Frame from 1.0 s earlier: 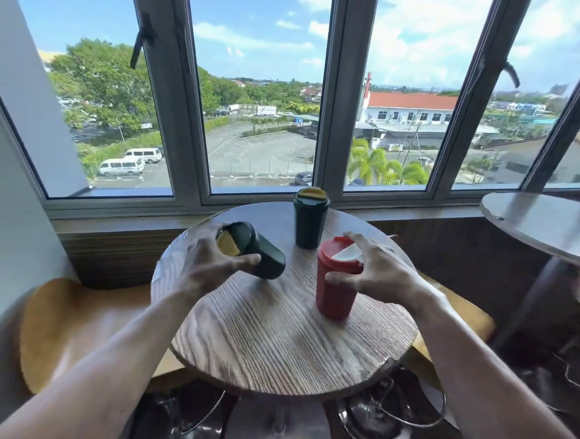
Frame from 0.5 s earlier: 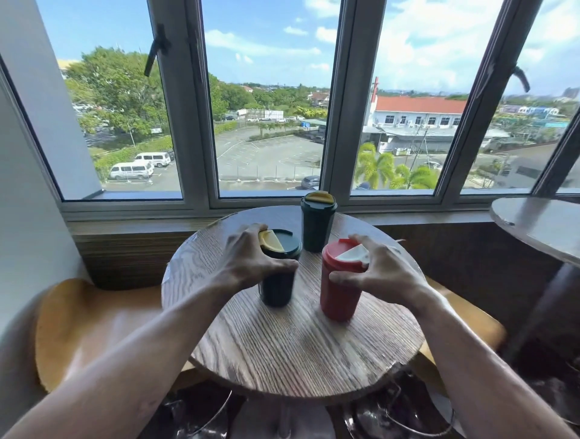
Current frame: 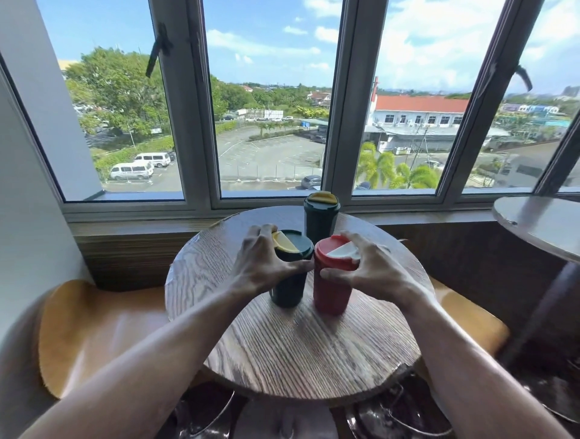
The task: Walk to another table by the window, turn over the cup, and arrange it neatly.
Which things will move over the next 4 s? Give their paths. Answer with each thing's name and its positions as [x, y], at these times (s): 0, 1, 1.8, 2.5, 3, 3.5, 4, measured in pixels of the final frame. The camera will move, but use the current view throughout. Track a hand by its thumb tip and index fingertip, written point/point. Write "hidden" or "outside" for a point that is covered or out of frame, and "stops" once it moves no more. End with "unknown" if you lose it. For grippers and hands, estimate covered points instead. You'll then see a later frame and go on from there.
dark green cup with yellow lid flap: [321, 220] [320, 220] [314, 234] stops
left hand: [317, 266]/[278, 227] [305, 252]/[286, 224] [305, 250]/[286, 227] [302, 262]/[268, 219] [302, 260]/[271, 228] [303, 261]/[271, 224] [301, 256]/[275, 225]
right hand: [321, 273]/[336, 231] [312, 198]/[326, 184] [296, 220]/[301, 205] [331, 256]/[344, 224] [338, 277]/[342, 233] [334, 271]/[342, 223] [334, 259]/[341, 226]

